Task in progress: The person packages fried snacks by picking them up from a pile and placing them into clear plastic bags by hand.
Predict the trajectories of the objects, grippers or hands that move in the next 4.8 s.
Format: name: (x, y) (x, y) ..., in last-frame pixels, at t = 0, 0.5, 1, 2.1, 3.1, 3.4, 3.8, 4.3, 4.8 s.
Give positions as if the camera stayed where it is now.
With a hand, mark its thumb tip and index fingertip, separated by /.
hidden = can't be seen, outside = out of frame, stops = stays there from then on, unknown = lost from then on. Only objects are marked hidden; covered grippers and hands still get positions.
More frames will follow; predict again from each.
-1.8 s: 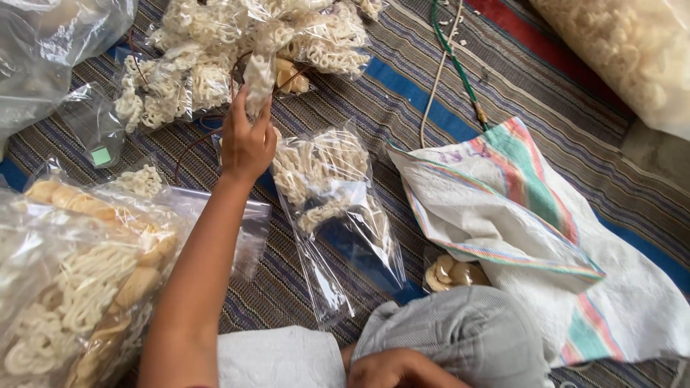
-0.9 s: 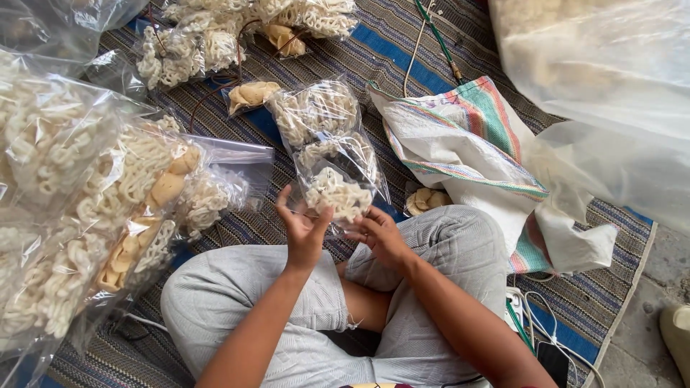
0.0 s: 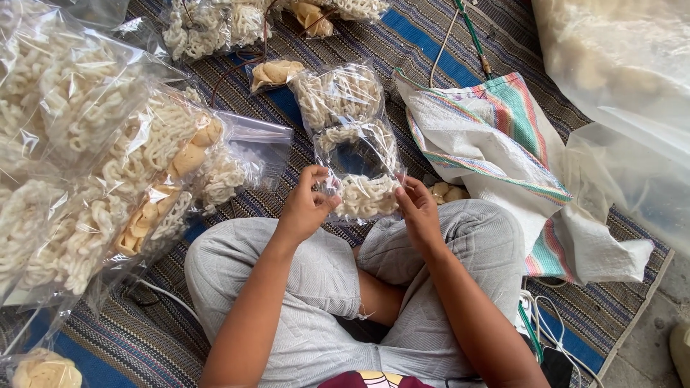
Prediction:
small clear packet of white curly crackers: (365, 194) (364, 200) (365, 198) (357, 156) (345, 163) (340, 167) (345, 145) (378, 127) (290, 46)
left hand: (336, 199)/(324, 175) (337, 188)/(331, 187) (330, 176)/(332, 179) (324, 129)/(326, 131) (340, 133)/(333, 126) (325, 140)/(324, 131) (289, 104)/(293, 101) (308, 118)/(312, 116) (251, 100)/(290, 92)
right hand: (398, 190)/(394, 179) (402, 189)/(401, 187) (404, 184)/(402, 185) (379, 160)/(382, 148) (371, 134)/(373, 122) (356, 195)/(339, 148) (352, 173)/(350, 134) (400, 118)/(366, 123) (465, 114)/(445, 103)

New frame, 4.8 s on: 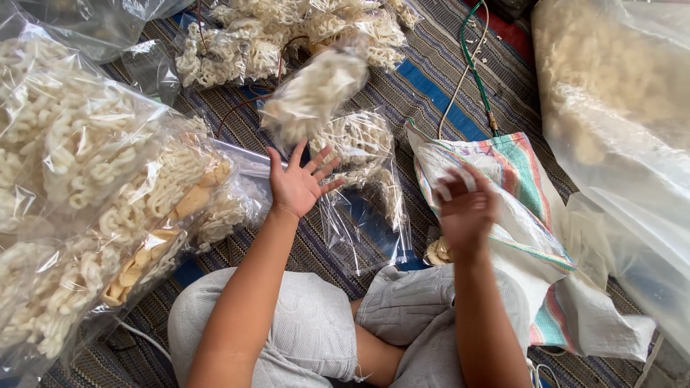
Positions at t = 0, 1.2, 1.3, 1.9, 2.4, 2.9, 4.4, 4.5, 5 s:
small clear packet of white curly crackers: (314, 93) (353, 192) (346, 180) (354, 206) (350, 203) (356, 203) (349, 158) (347, 159) (351, 163)
left hand: (268, 143)/(307, 136) (328, 154)/(319, 146) (314, 150)/(308, 145) (353, 167)/(350, 171) (352, 167)/(350, 170) (350, 166)/(350, 170) (323, 148)/(322, 156) (317, 145)/(319, 152) (298, 149)/(303, 155)
right hand: (486, 180)/(466, 167) (387, 203)/(365, 177) (393, 199)/(367, 173) (387, 186)/(384, 184) (378, 189)/(377, 187) (387, 183)/(384, 188) (424, 172)/(423, 175) (410, 176)/(409, 180) (388, 183)/(384, 177)

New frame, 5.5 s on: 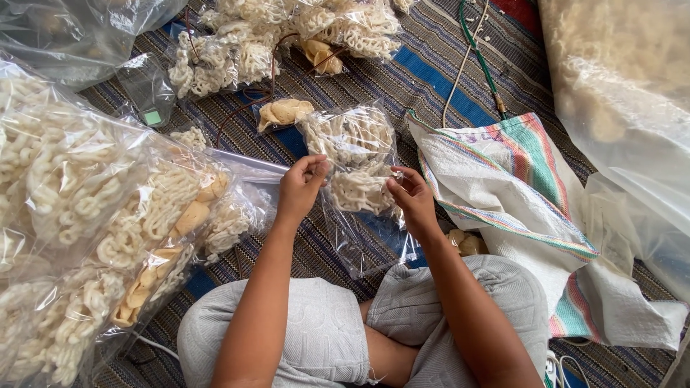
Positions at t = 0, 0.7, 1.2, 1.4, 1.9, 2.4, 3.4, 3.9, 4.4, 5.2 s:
small clear packet of white curly crackers: (360, 189) (363, 190) (361, 187) (363, 188) (360, 186) (369, 176) (365, 205) (365, 201) (365, 187) (345, 183)
left hand: (326, 164)/(324, 160) (323, 163)/(325, 167) (319, 162)/(322, 166) (321, 162)/(324, 165) (313, 159)/(319, 161) (308, 163)/(319, 170) (343, 177)/(346, 175) (345, 176)/(348, 178) (347, 175)/(350, 176) (316, 164)/(320, 167)
right hand: (386, 182)/(389, 169) (401, 173)/(396, 173) (402, 175)/(400, 174) (405, 176)/(401, 176) (406, 175)/(401, 174) (408, 175)/(408, 175) (395, 180)/(393, 184) (398, 178)/(394, 182) (393, 178)/(395, 169) (432, 171)/(431, 174)

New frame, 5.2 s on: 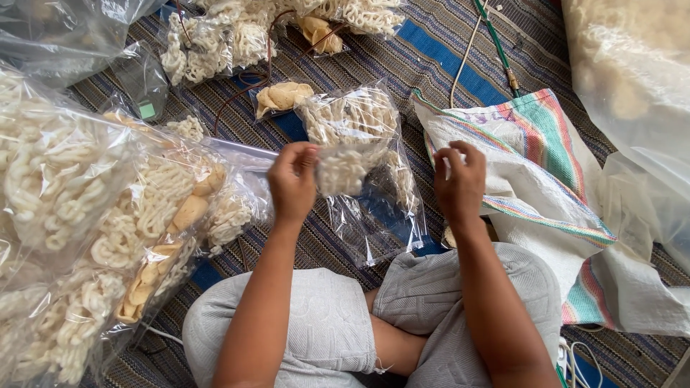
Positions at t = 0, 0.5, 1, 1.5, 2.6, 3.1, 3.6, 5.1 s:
small clear packet of white curly crackers: (345, 169) (348, 147) (380, 164) (374, 177) (364, 184) (365, 199) (371, 190) (364, 187)
left hand: (313, 150)/(318, 153) (294, 147)/(301, 143) (336, 154)/(335, 144) (335, 153)/(335, 151) (312, 152)/(316, 154) (320, 171)/(323, 176) (339, 169)/(352, 169) (323, 181)/(339, 158)
right hand: (437, 155)/(436, 158) (400, 167)/(400, 150) (431, 152)/(425, 154) (421, 155)/(416, 157) (421, 166)/(409, 166) (399, 190)/(395, 173) (403, 190)/(408, 169) (381, 203)/(389, 186)

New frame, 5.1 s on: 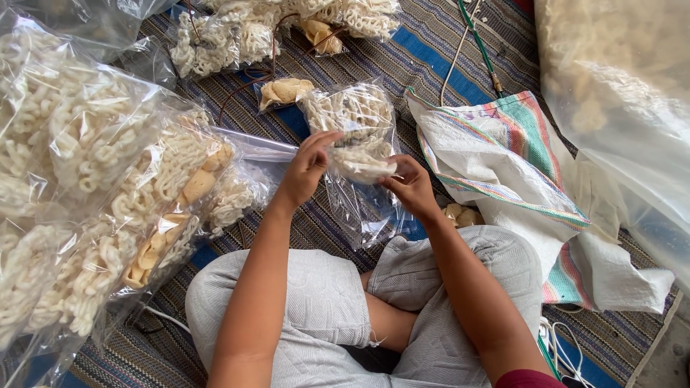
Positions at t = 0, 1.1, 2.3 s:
small clear packet of white curly crackers: (362, 163) (365, 152) (416, 132)
left hand: (326, 149)/(340, 132) (321, 143)/(340, 132) (362, 177)/(356, 164)
right hand: (377, 182)/(385, 165) (388, 169)/(400, 138) (409, 163)/(420, 148)

